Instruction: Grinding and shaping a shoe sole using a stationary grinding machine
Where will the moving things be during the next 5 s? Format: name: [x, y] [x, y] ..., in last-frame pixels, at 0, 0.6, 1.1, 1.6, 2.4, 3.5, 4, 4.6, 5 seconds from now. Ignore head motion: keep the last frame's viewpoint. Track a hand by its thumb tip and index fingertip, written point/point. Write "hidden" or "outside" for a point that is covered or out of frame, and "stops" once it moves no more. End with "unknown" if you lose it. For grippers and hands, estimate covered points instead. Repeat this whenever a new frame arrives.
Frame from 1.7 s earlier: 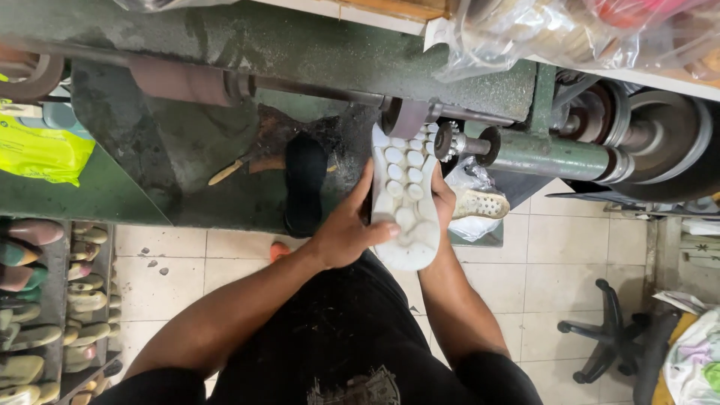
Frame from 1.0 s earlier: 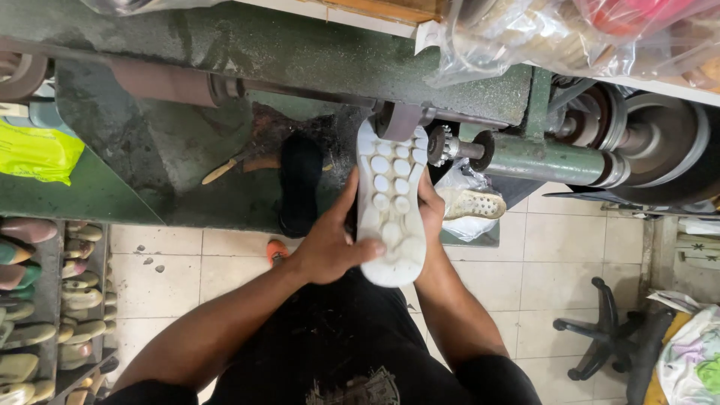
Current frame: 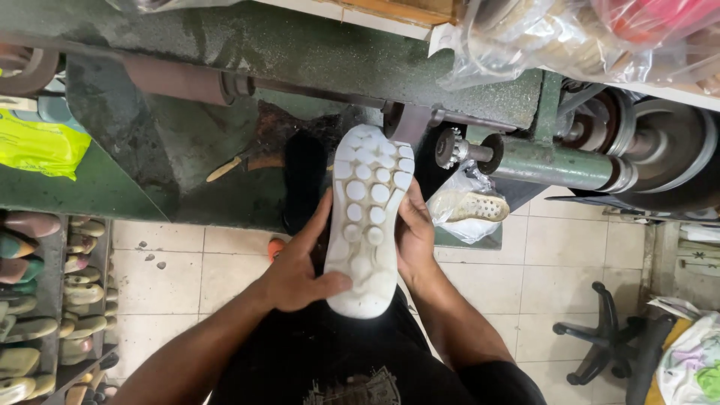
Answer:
black sneaker with white treaded sole: [367, 218] [358, 207] [367, 177] [369, 159] [376, 159] [373, 160] [374, 174] [396, 176] [395, 168]
left hand: [346, 281]/[327, 188] [337, 268]/[319, 178] [362, 214]/[331, 146] [376, 175]/[340, 115] [383, 180]/[348, 120] [377, 179]/[343, 121] [382, 204]/[346, 126] [403, 199]/[369, 126] [405, 181]/[369, 122]
right hand: [402, 195]/[400, 167] [397, 186]/[394, 158] [389, 148]/[383, 137] [377, 118]/[370, 128] [379, 118]/[372, 126] [376, 118]/[371, 124] [382, 138]/[376, 142] [388, 134]/[383, 136] [390, 126]/[385, 127]

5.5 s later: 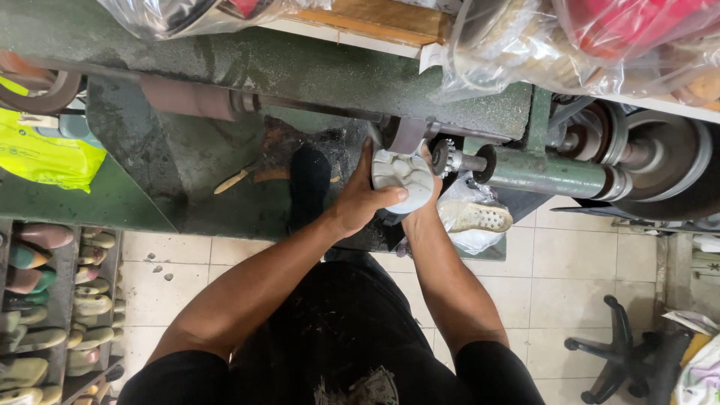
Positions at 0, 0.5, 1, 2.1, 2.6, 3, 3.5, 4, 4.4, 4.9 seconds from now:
black sneaker with white treaded sole: [401, 179] [405, 192] [406, 190] [403, 185] [404, 193] [403, 177] [392, 180] [385, 176] [384, 175] [384, 190]
left hand: [406, 193]/[373, 135] [409, 228]/[382, 143] [409, 224]/[384, 142] [410, 211]/[381, 138] [405, 231]/[376, 146] [404, 192]/[375, 134] [389, 208]/[365, 135] [390, 200]/[360, 134] [392, 203]/[361, 135] [389, 251]/[354, 161]
right hand: [396, 137]/[392, 138] [405, 160]/[401, 159] [405, 159]/[401, 157] [402, 151]/[398, 146] [404, 164]/[402, 157] [398, 137]/[396, 131] [395, 148]/[393, 140] [392, 140]/[390, 131] [395, 142]/[394, 132] [404, 158]/[401, 141]

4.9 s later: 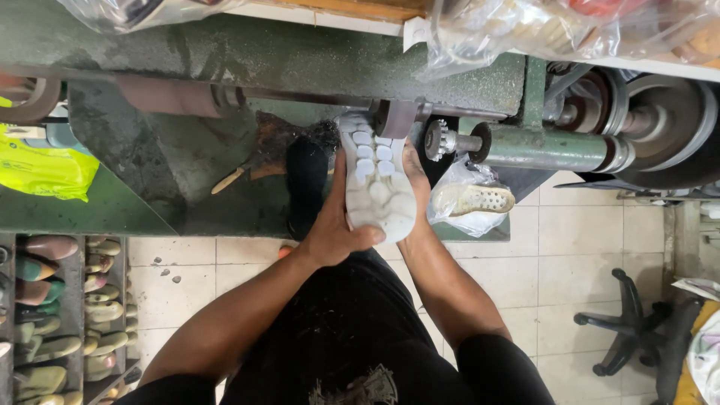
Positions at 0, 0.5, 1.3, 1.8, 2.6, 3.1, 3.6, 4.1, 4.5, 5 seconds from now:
black sneaker with white treaded sole: [377, 179] [379, 174] [372, 167] [367, 158] [365, 159] [370, 179] [364, 161] [334, 154] [327, 226] [340, 218]
left hand: [385, 241]/[344, 151] [392, 224]/[349, 135] [381, 205]/[343, 129] [367, 176]/[339, 121] [365, 178]/[338, 117] [373, 237]/[337, 151] [388, 198]/[342, 127] [344, 187]/[317, 137] [268, 212]/[277, 204] [317, 149]/[333, 147]
right hand: [395, 145]/[392, 128] [400, 159]/[396, 140] [390, 134]/[387, 119] [386, 126]/[384, 115] [392, 119]/[386, 114] [398, 148]/[398, 136] [393, 141]/[393, 134] [374, 164]/[378, 156] [400, 232]/[367, 222] [350, 243]/[354, 213]

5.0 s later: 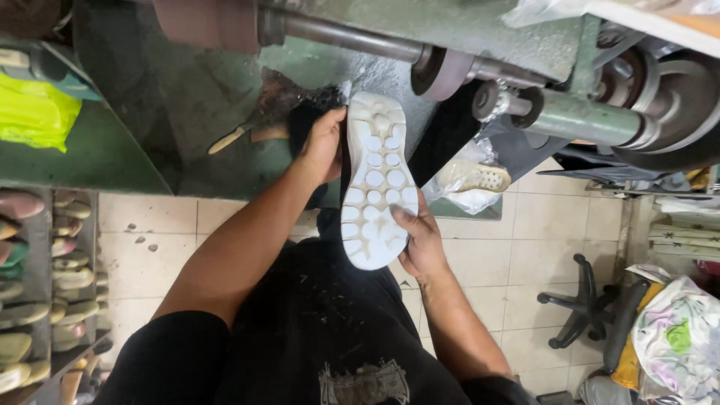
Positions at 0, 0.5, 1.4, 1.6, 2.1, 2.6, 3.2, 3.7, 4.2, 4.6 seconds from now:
black sneaker with white treaded sole: [377, 183] [406, 153] [409, 169] [420, 182] [442, 176] [438, 156] [436, 192] [430, 154] [442, 184] [440, 178]
left hand: [352, 112]/[366, 111] [374, 73]/[400, 80] [372, 97]/[400, 104] [391, 99]/[420, 107] [418, 98]/[447, 110] [426, 72]/[449, 88] [403, 108]/[420, 126] [405, 72]/[421, 100] [407, 100]/[424, 112] [411, 94]/[422, 108]
right hand: [396, 207]/[398, 178] [422, 173]/[423, 144] [428, 203]/[430, 169] [437, 212]/[441, 177] [465, 200]/[465, 172] [457, 168]/[458, 146] [463, 226]/[457, 186] [452, 168]/[450, 139] [466, 217]/[457, 179] [463, 208]/[456, 174]

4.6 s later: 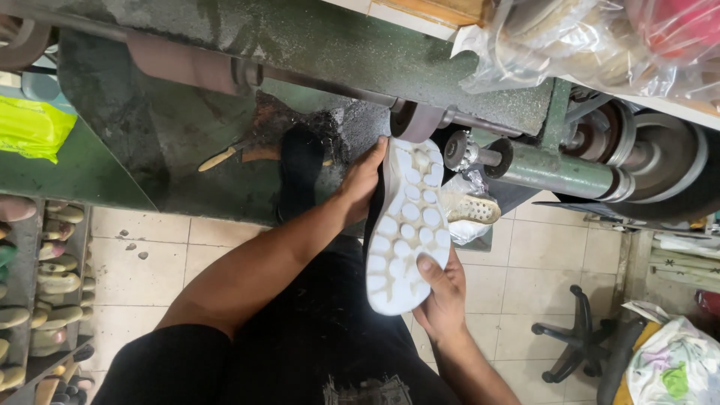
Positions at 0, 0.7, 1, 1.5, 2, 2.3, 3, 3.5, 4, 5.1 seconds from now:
black sneaker with white treaded sole: [407, 223] [389, 189] [336, 212] [340, 203] [335, 194] [345, 204] [351, 183] [335, 196] [312, 205] [343, 159]
left hand: [383, 137]/[399, 148] [391, 126]/[389, 126] [337, 201]/[337, 161] [345, 186]/[355, 150] [344, 184]/[353, 145] [335, 211]/[354, 169] [335, 194]/[336, 150] [323, 201]/[325, 163] [315, 205]/[336, 169] [351, 189]/[361, 124]
right hand: [422, 260]/[421, 222] [401, 201]/[409, 175] [403, 209]/[396, 189] [401, 177]/[398, 142] [391, 172]/[389, 138] [373, 226]/[398, 168] [355, 208]/[381, 168] [343, 217]/[362, 184] [339, 225]/[362, 171] [362, 175]/[385, 139]

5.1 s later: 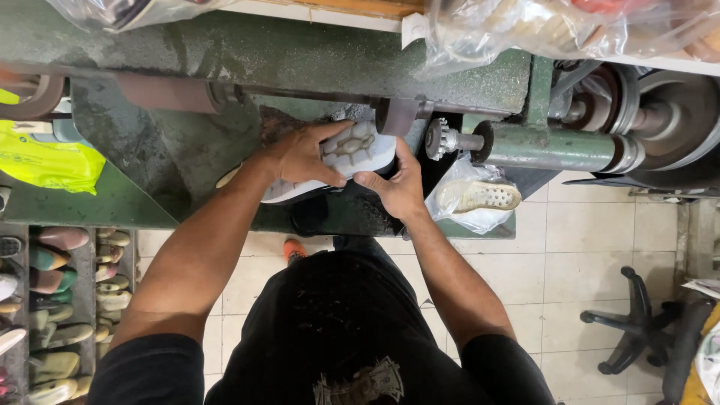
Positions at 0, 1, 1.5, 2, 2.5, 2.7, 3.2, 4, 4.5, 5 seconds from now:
black sneaker with white treaded sole: [335, 161] [331, 173] [339, 173] [335, 168] [338, 170] [346, 179] [377, 202] [409, 186] [397, 185] [408, 198]
left hand: [343, 189]/[349, 124] [357, 191]/[348, 132] [352, 197]/[345, 133] [362, 178]/[349, 136] [356, 192]/[323, 130] [361, 196]/[314, 148] [355, 215]/[347, 150] [390, 191]/[370, 135] [377, 190]/[360, 136] [386, 195]/[376, 137]
right hand: [355, 174]/[376, 136] [365, 168]/[373, 138] [362, 179]/[378, 131] [367, 160]/[376, 125] [339, 218]/[388, 160] [316, 232]/[365, 175] [398, 252]/[406, 182] [437, 244]/[456, 188] [424, 247]/[446, 192] [423, 264]/[450, 211]

